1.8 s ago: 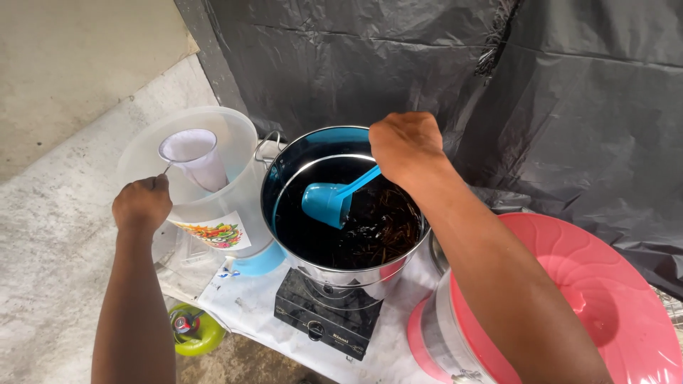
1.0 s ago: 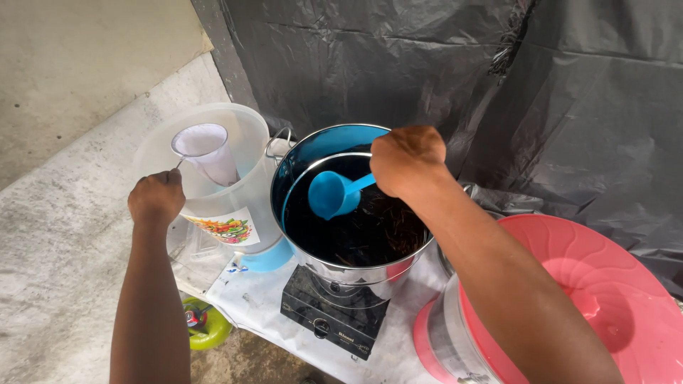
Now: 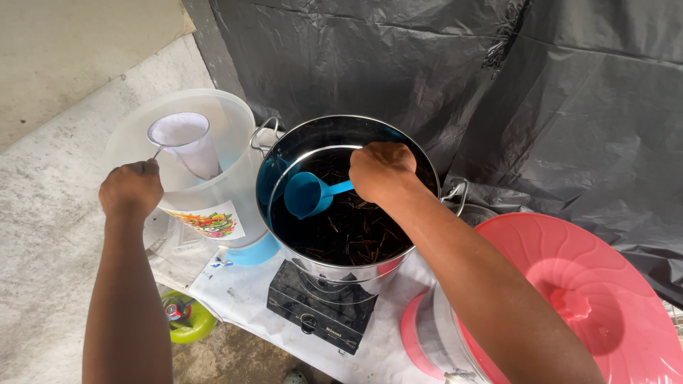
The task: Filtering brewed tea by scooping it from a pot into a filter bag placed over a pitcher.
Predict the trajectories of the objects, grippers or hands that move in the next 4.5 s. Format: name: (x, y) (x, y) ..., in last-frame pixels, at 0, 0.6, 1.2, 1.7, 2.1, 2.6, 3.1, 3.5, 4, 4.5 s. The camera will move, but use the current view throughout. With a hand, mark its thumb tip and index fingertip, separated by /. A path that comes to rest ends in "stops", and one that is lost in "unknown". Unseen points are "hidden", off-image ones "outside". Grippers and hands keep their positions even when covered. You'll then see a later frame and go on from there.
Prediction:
blue plastic ladle: (314, 194) (316, 195) (318, 192) (319, 192) (319, 192) (321, 190) (325, 184) (327, 182) (328, 187) (325, 179)
right hand: (380, 182)/(372, 191) (384, 180)/(374, 186) (385, 182)/(375, 187) (392, 182)/(380, 187) (391, 182)/(379, 183) (392, 181)/(380, 186) (382, 169)/(373, 180) (380, 167)/(367, 175) (382, 176)/(359, 178) (380, 164)/(361, 172)

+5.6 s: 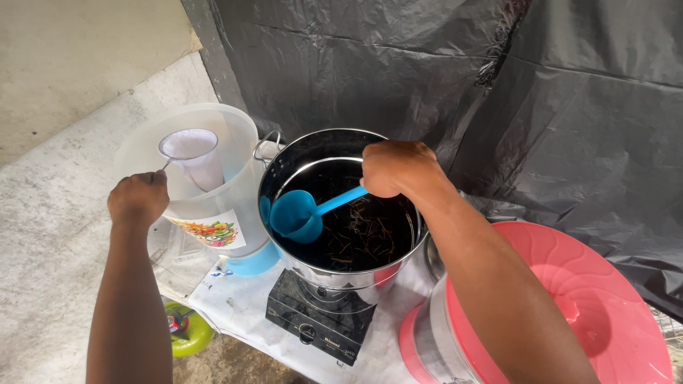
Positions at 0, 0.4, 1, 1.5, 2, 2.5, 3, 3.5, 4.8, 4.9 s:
blue plastic ladle: (308, 213) (315, 218) (317, 205) stops
right hand: (364, 180)/(381, 184) (367, 195)/(379, 193) (371, 193)/(365, 202) (372, 198)/(365, 204) (370, 194)/(364, 206) (370, 193)/(365, 204) (371, 196)/(365, 204) (376, 195)/(369, 201) (378, 192)/(370, 198) (378, 188)/(369, 200)

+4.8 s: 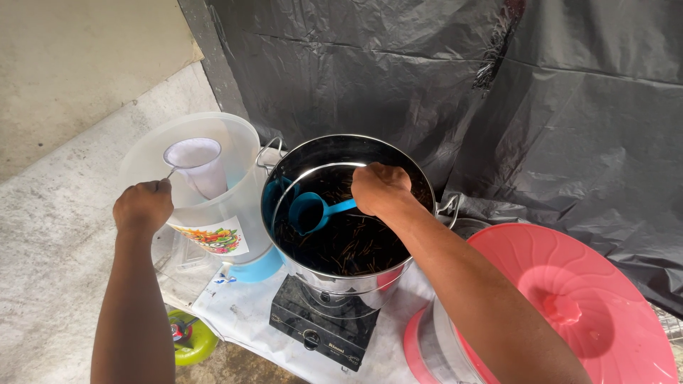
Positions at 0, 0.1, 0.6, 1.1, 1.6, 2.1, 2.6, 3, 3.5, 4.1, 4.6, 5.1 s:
blue plastic ladle: (321, 211) (322, 209) (335, 198) (335, 202) (332, 200) (324, 206) (309, 221) (317, 204) (330, 201) (345, 209) (344, 216) (339, 219)
right hand: (379, 196)/(370, 203) (378, 193)/(370, 204) (375, 187)/(369, 197) (387, 196)/(372, 194) (386, 192)/(374, 180) (383, 191)/(374, 195) (361, 203)/(351, 214) (370, 212)/(356, 212) (375, 209)/(363, 207) (383, 198)/(376, 203) (399, 195)/(391, 201) (392, 195)/(391, 199)

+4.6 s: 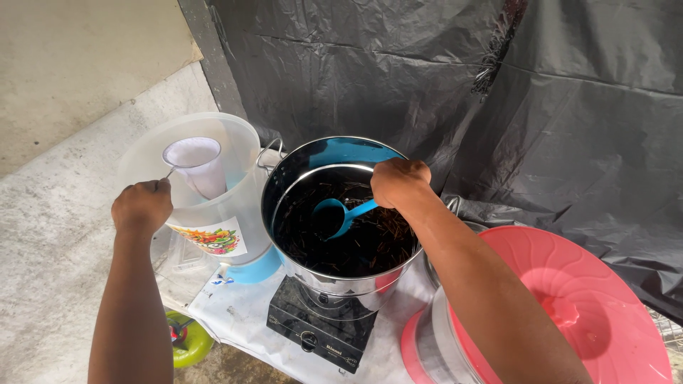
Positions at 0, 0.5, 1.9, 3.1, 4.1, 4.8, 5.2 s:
blue plastic ladle: (345, 215) (339, 218) (338, 183) (310, 142) (210, 105) (201, 110) (197, 114)
left hand: (158, 182)/(163, 208) (158, 182)/(162, 207) (164, 178)/(163, 190) (166, 177)/(173, 196) (179, 180)/(183, 192) (181, 182)/(186, 194) (184, 182)/(188, 195)
right hand: (399, 195)/(391, 201) (392, 196)/(391, 199) (409, 159)/(431, 170) (420, 141)/(424, 143) (286, 109)/(300, 98) (264, 114)/(274, 104) (260, 120)/(269, 111)

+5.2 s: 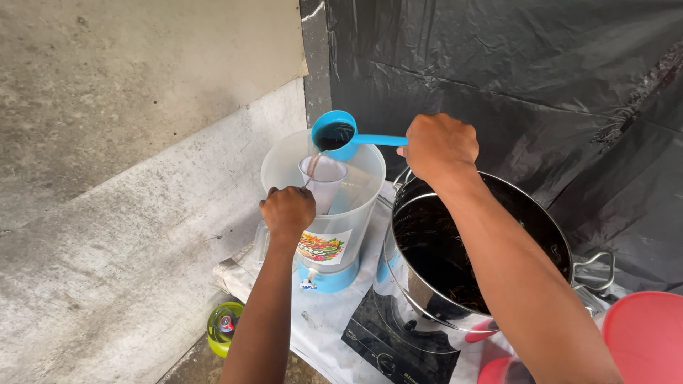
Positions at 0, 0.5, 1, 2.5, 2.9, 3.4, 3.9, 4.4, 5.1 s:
blue plastic ladle: (351, 138) (351, 139) (351, 137) (348, 148) (348, 150) (347, 150) (343, 140) (352, 137) (399, 126)
right hand: (410, 151)/(415, 142) (413, 151)/(418, 147) (416, 144)/(420, 151) (421, 159)/(420, 168) (420, 160)/(423, 174) (424, 157)/(425, 172) (430, 155)/(428, 170) (438, 161)/(441, 173) (490, 174)/(507, 163)

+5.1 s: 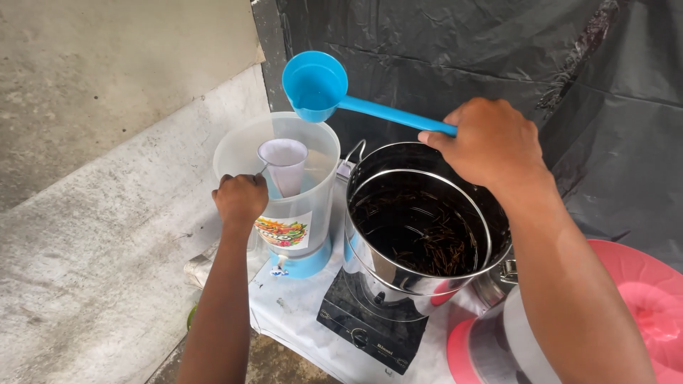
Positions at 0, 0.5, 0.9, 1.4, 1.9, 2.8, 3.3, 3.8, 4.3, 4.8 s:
blue plastic ladle: (337, 98) (412, 155) (436, 203) (441, 219) (430, 215) (422, 218) (414, 245) (403, 250) (393, 233) (406, 219)
left hand: (259, 178)/(256, 188) (251, 177)/(249, 193) (248, 177)/(245, 193) (244, 178)/(244, 201) (252, 180)/(245, 191) stops
right hand: (426, 139)/(444, 128) (517, 174)/(531, 152) (517, 197)/(542, 203) (512, 213)/(499, 216) (495, 210)/(486, 210) (465, 226)/(459, 228) (445, 232)/(439, 243) (431, 227)/(433, 242) (438, 216)/(437, 234) (450, 224)/(443, 227)

